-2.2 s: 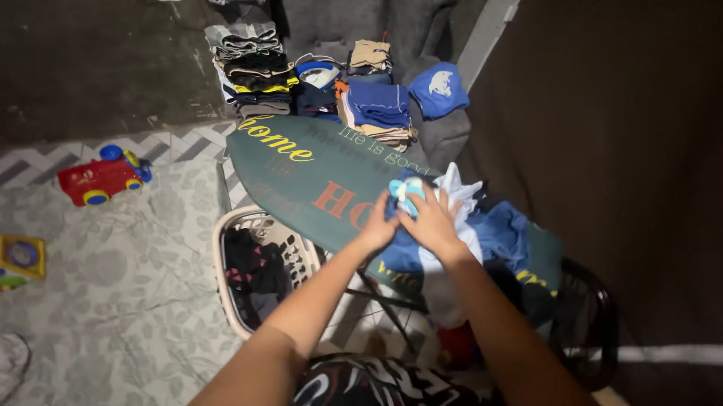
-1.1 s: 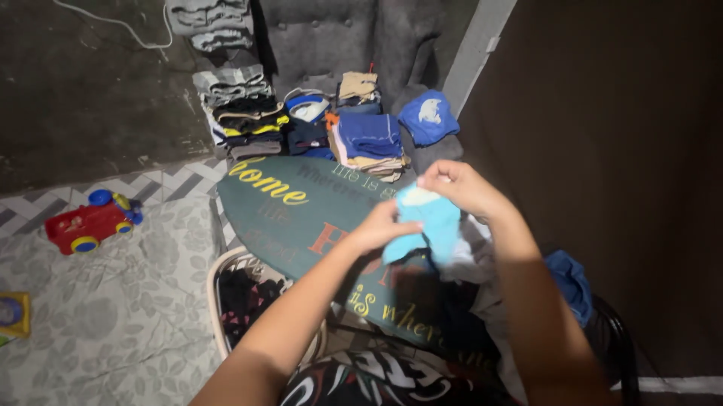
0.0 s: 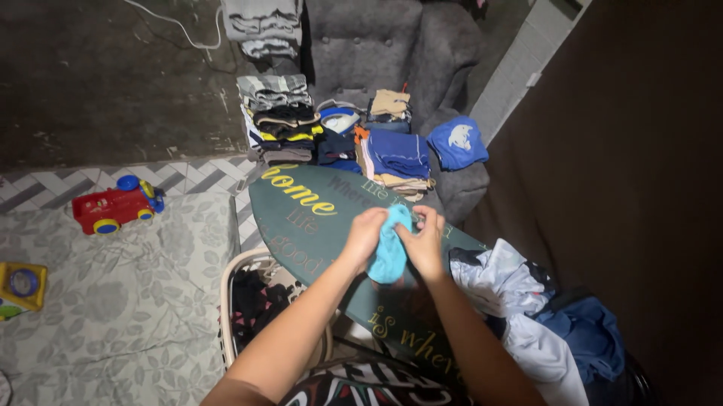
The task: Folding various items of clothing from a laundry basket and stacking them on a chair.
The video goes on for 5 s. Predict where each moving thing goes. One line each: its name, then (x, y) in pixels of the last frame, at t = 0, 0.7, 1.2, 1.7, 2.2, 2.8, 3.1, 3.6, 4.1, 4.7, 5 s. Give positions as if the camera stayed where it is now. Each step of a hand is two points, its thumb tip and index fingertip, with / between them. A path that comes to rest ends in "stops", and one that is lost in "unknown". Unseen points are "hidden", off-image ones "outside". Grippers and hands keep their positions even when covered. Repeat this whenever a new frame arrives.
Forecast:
turquoise shorts with white trim: (390, 245) (383, 231) (352, 210) (384, 221) (383, 216) (369, 220) (376, 229) (420, 218) (423, 243) (417, 199) (416, 197)
left hand: (385, 214)/(392, 213) (413, 223)/(420, 229) (318, 161)/(320, 154) (364, 196)/(363, 167) (348, 210)/(351, 206) (387, 203)/(403, 201) (403, 218)/(411, 218) (345, 191)/(348, 187) (402, 214)/(397, 212) (391, 170)/(376, 164) (395, 160)/(375, 152)
right hand: (402, 223)/(417, 211) (376, 249)/(368, 259) (447, 253)/(444, 249) (409, 221)/(399, 220) (413, 201)/(405, 202) (372, 253)/(368, 259) (386, 247)/(369, 243) (434, 182)/(424, 185) (474, 204)/(473, 201) (470, 185)/(481, 177) (475, 165)/(475, 158)

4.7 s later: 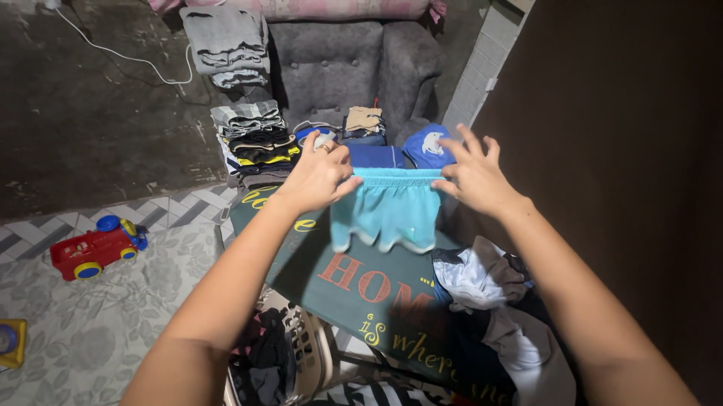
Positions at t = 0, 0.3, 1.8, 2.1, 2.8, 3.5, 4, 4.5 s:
turquoise shorts with white trim: (386, 208) (385, 206) (421, 210) (380, 254) (357, 274) (374, 288) (386, 256) (424, 245)
left hand: (358, 183)/(343, 178) (359, 172)/(341, 167) (403, 173)/(403, 168) (308, 216)/(317, 211) (386, 273)/(406, 274) (384, 268)/(404, 261) (370, 217)/(375, 217) (425, 236)/(437, 193)
right hand: (434, 189)/(444, 181) (437, 171)/(437, 164) (434, 187)/(435, 164) (348, 279)/(352, 243) (384, 303)/(392, 293) (395, 299)/(398, 297) (429, 258)/(428, 254) (439, 234)/(438, 225)

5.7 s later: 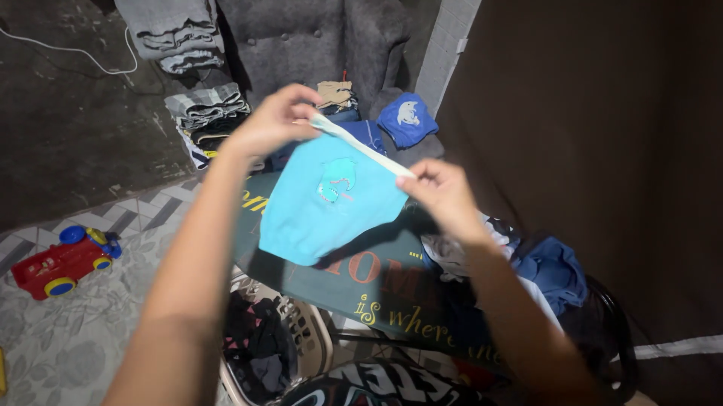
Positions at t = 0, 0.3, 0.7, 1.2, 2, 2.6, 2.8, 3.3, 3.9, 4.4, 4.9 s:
turquoise shorts with white trim: (330, 192) (346, 232) (350, 239) (342, 250) (334, 252) (321, 251) (319, 252) (311, 244) (299, 193) (312, 181) (340, 116)
left hand: (320, 138)/(323, 112) (384, 241)/(382, 218) (319, 264)/(319, 232) (337, 280)/(333, 267) (340, 275)/(344, 258) (369, 260)/(364, 245) (348, 245)/(350, 230) (290, 232)/(278, 238) (234, 156)/(276, 161) (310, 163)/(307, 166) (327, 118)/(327, 121)
right hand: (399, 185)/(402, 186) (400, 253)/(403, 250) (394, 263)/(404, 245) (395, 288)/(392, 278) (379, 262)/(388, 268) (378, 234)/(375, 245) (353, 232)/(354, 228) (320, 239)/(333, 226) (312, 193)/(302, 193) (330, 175)/(325, 178) (354, 126)/(359, 126)

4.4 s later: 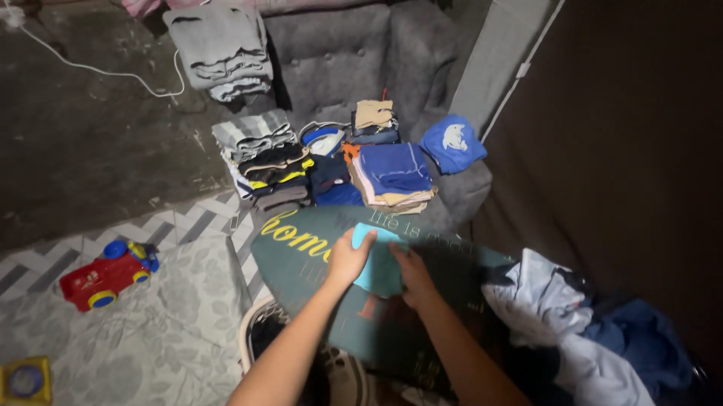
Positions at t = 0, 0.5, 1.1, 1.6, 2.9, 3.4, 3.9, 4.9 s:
turquoise shorts with white trim: (380, 261) (398, 192) (406, 153) (443, 51) hidden hidden (457, 21) (457, 21)
black and white Celtics shorts: (534, 298) hidden hidden hidden (533, 283) (505, 273) (457, 269) (427, 259)
left hand: (374, 232)/(368, 230) (386, 170)/(386, 172) (374, 160)/(367, 154) (369, 207)/(367, 202) (472, 298)/(471, 287) (506, 290)/(508, 253) (474, 232)/(483, 216) (392, 228)/(385, 205)
right hand: (394, 244)/(386, 243) (415, 178)/(418, 176) (405, 156)/(409, 145) (449, 50)/(443, 54) (484, 274)/(495, 262) (536, 262)/(533, 259) (475, 240)/(476, 227) (459, 212)/(455, 216)

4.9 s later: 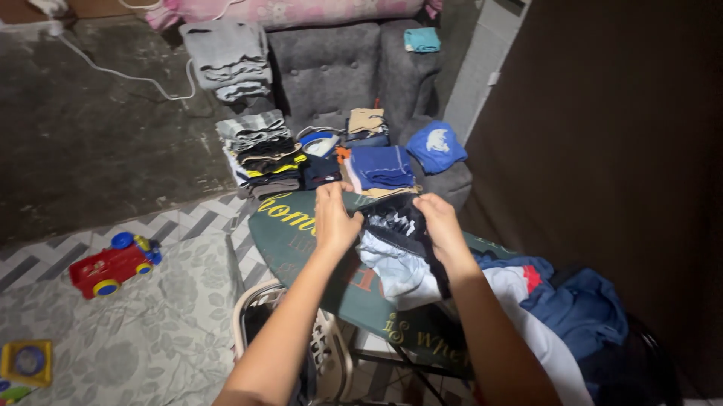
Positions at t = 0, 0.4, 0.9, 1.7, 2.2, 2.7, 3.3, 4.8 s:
black and white Celtics shorts: (399, 250) (392, 238) (405, 272) (366, 251) (393, 242) (418, 252) (397, 230) (356, 266)
left hand: (356, 212)/(349, 191) (407, 218)/(413, 223) (394, 220)/(420, 221) (384, 235)/(393, 232) (376, 229)/(380, 224) (378, 174)/(394, 180) (359, 176)/(348, 162) (318, 364)/(338, 315)
right hand: (416, 201)/(413, 205) (369, 245)/(370, 241) (437, 211)/(423, 197) (338, 310)/(318, 281) (443, 219)/(437, 199) (399, 200)/(385, 190) (452, 182)/(458, 177) (395, 341)/(386, 306)

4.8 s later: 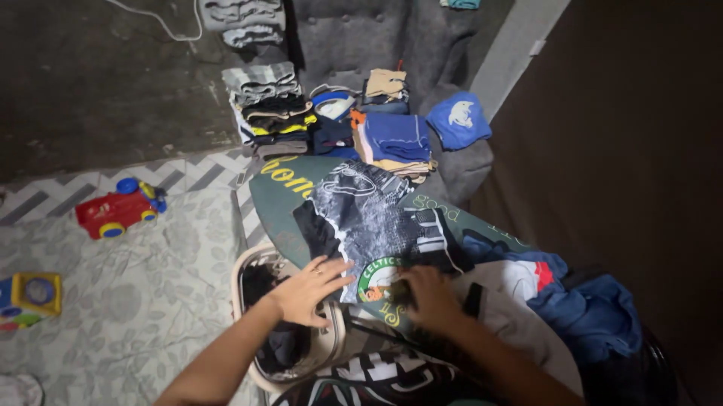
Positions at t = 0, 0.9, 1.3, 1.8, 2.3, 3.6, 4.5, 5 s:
black and white Celtics shorts: (373, 231) (344, 215) (350, 223) (354, 232) (340, 219) (347, 218) (365, 229) (355, 224)
left hand: (328, 322)/(352, 277) (292, 237)/(271, 225) (291, 220)/(289, 207) (299, 215)/(286, 208) (290, 228)/(260, 218) (325, 240)/(323, 237) (309, 236)/(291, 242) (324, 228)/(310, 217)
right hand: (405, 308)/(399, 273) (386, 159)/(399, 141) (399, 215)/(408, 210) (413, 207)/(417, 207) (397, 211)/(403, 210) (411, 226)/(411, 222) (421, 220)/(435, 216) (380, 215)/(392, 199)

